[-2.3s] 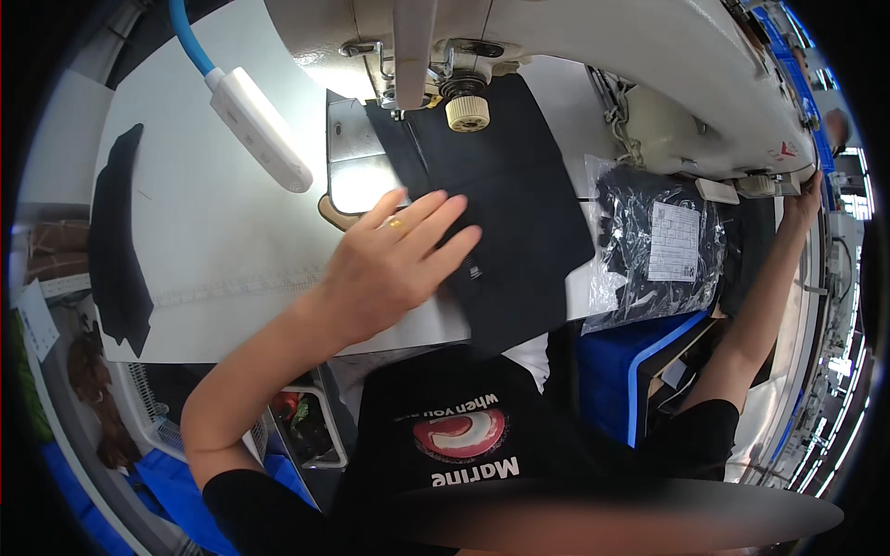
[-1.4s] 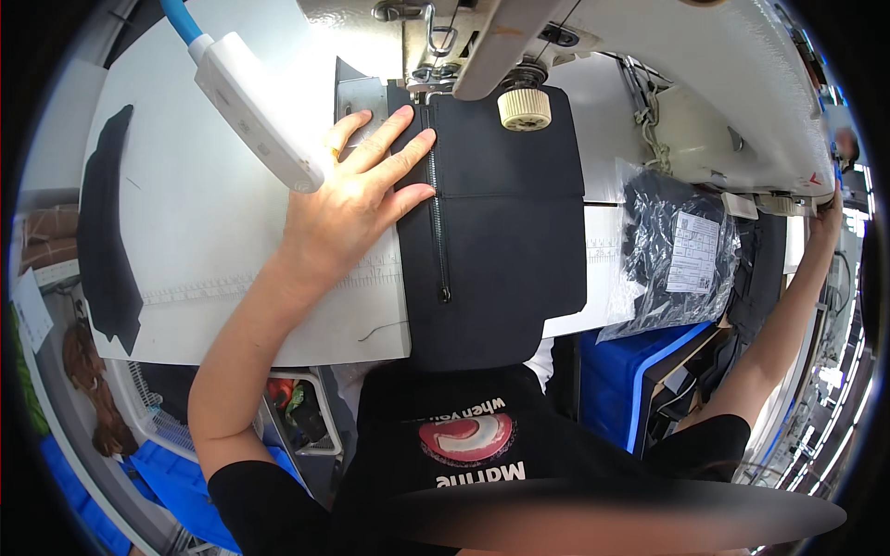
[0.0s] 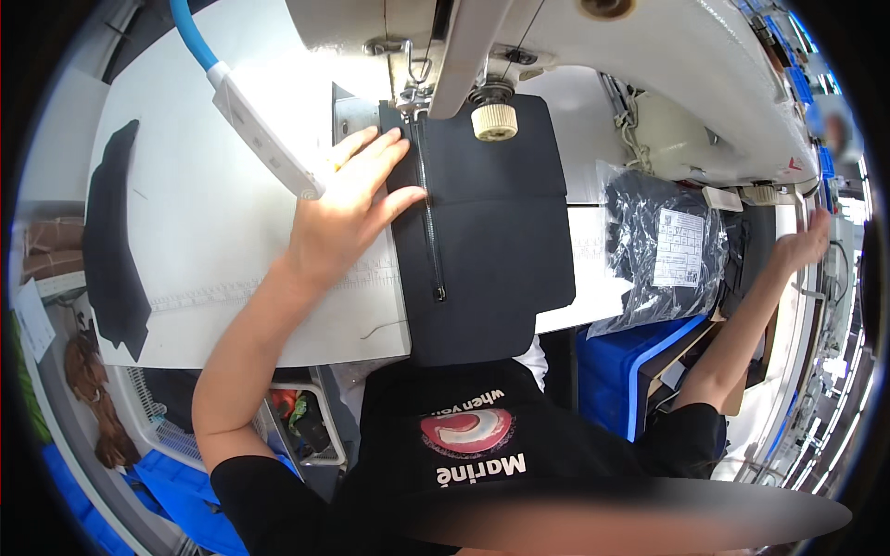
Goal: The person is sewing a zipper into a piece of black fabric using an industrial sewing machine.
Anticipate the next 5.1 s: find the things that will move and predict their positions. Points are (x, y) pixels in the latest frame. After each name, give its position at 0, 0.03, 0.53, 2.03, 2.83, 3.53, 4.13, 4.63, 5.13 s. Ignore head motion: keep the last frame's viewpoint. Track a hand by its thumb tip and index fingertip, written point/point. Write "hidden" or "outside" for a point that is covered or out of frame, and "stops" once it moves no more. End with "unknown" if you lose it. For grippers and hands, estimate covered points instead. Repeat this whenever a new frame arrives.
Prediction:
black fabric panel with zipper: (480, 227) (481, 228) (481, 230) (480, 225) (479, 217) (480, 214) (480, 201) (479, 216) (476, 214)
left hand: (413, 195)/(404, 150) (413, 194)/(402, 150) (409, 209)/(412, 159) (408, 198)/(409, 151) (407, 189)/(407, 142) (421, 323)/(423, 300) (433, 276)/(415, 267) (406, 319)/(433, 287) (429, 338)/(427, 296)
right hand: (828, 213)/(822, 200) (835, 224)/(833, 213) (448, 174)/(453, 150) (466, 160)/(441, 135) (461, 164)/(435, 134) (484, 327)/(475, 304) (494, 323)/(492, 299) (494, 349)/(489, 326) (463, 246)/(431, 210)

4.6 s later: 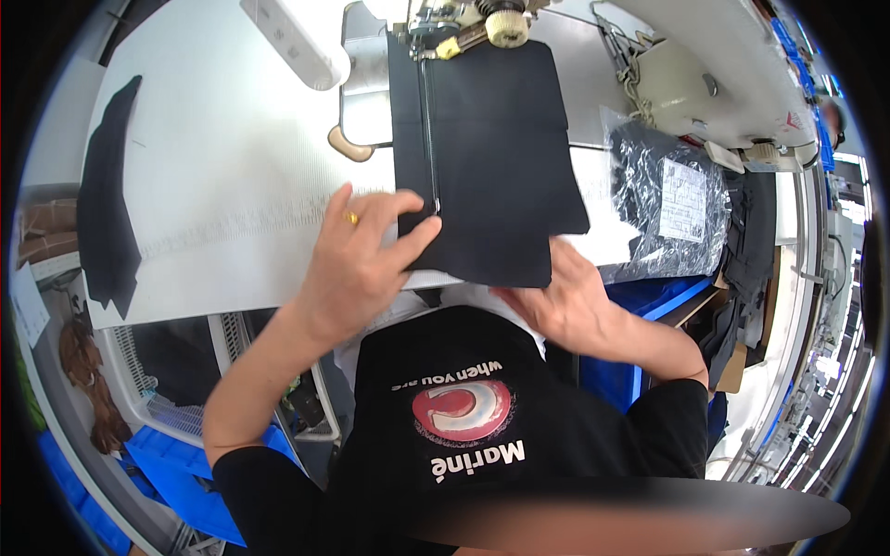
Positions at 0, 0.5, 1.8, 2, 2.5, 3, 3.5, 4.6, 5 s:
black fabric panel with zipper: (484, 150) (480, 153) (480, 147) (480, 145) (480, 132) (478, 119) (477, 107) (474, 85) (477, 85)
left hand: (406, 259)/(436, 222) (430, 279)/(428, 233) (403, 125)/(407, 100) (400, 121)/(406, 99) (410, 133)/(412, 102) (412, 136)/(412, 94) (415, 132)/(415, 90) (402, 120)/(419, 82) (380, 120)/(405, 83)
right hand: (499, 290)/(495, 260) (466, 189)/(435, 147) (475, 245)/(436, 216) (479, 236)/(436, 215) (473, 225)/(435, 198) (467, 204)/(432, 179) (464, 186)/(431, 159) (458, 147)/(440, 121) (443, 143)/(424, 119)

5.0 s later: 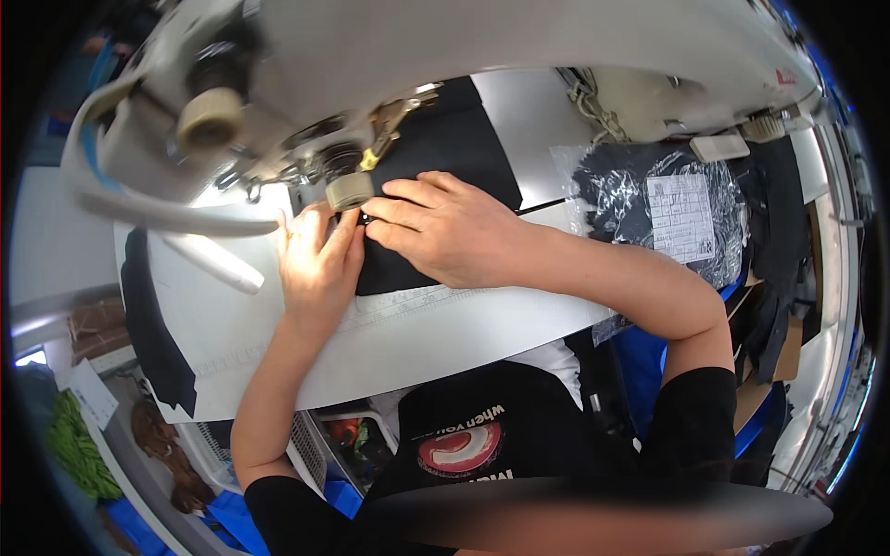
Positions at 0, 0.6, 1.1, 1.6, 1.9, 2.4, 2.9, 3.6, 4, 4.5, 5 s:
black fabric panel with zipper: (424, 167) (424, 171) (417, 178) (410, 175) (408, 175) (408, 177) (406, 176) (412, 172) (411, 168) stops
left hand: (349, 230)/(354, 193) (365, 237)/(361, 206) (381, 240)/(371, 207) (370, 220)/(362, 187) (382, 238)/(367, 207) (377, 237)/(372, 204) (370, 231)/(370, 202) (381, 241)/(376, 209) (380, 233)/(370, 202) (373, 231)/(372, 197) (379, 233)/(377, 199)
right hand: (408, 240)/(381, 225) (411, 243)/(387, 228) (420, 234)/(387, 213) (422, 168)/(421, 169) (400, 191)/(400, 172) (410, 162)/(406, 145) (401, 173)/(388, 163) (421, 199)/(386, 189) (419, 196)/(387, 186) (413, 197)/(393, 190) (421, 196)/(397, 190)

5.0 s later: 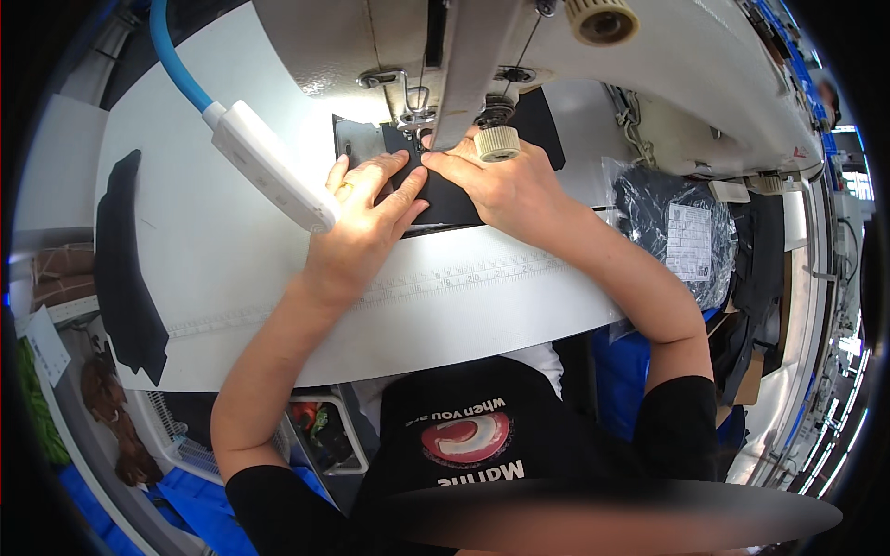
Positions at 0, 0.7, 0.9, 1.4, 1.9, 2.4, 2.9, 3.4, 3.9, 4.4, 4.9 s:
black fabric panel with zipper: (466, 143) (466, 142) (465, 138) (461, 135) (464, 142) (461, 138) (455, 133) (506, 165) (514, 198) stops
left hand: (415, 205)/(426, 170) (412, 192)/(424, 160) (410, 185)/(421, 153) (408, 179)/(414, 153) (407, 179)/(422, 148) (407, 176)/(418, 147) (406, 173)/(414, 145) (358, 178)/(377, 146) (431, 219)/(413, 160) stops
right hand: (466, 177)/(446, 165) (823, 162)/(828, 126) unknown

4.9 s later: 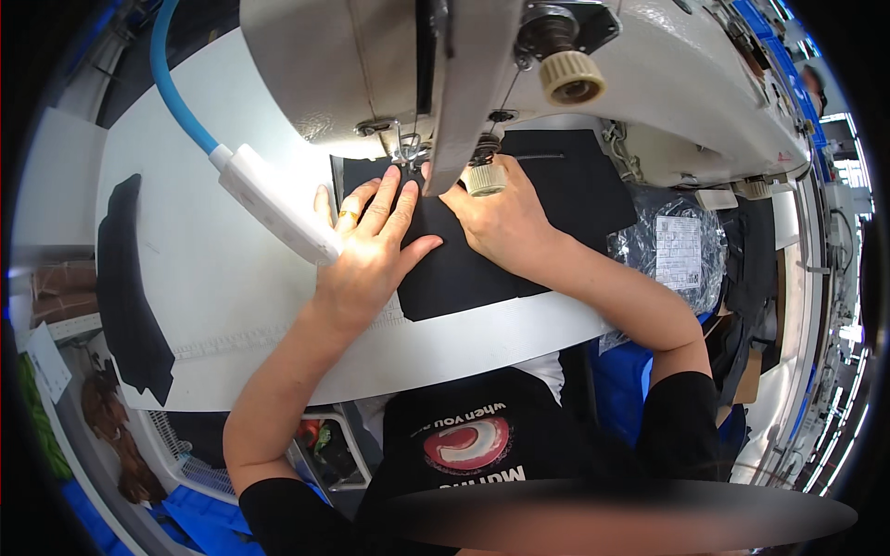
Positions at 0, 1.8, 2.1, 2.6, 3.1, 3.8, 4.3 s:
black fabric panel with zipper: (503, 215) (452, 334) (432, 355) (434, 335) (388, 286) stops
left hand: (424, 242)/(407, 189) (394, 393)/(414, 373) (391, 435)/(387, 404) (410, 314)/(388, 273) (354, 246)/(361, 239) (366, 237)/(354, 192) (361, 232)/(361, 212)
right hand: (462, 207)/(449, 188) (802, 109)/(802, 113) (802, 108)/(810, 118) (806, 179)/(811, 157) (464, 332)/(443, 292) (453, 338)/(436, 301) (446, 347)/(431, 308)

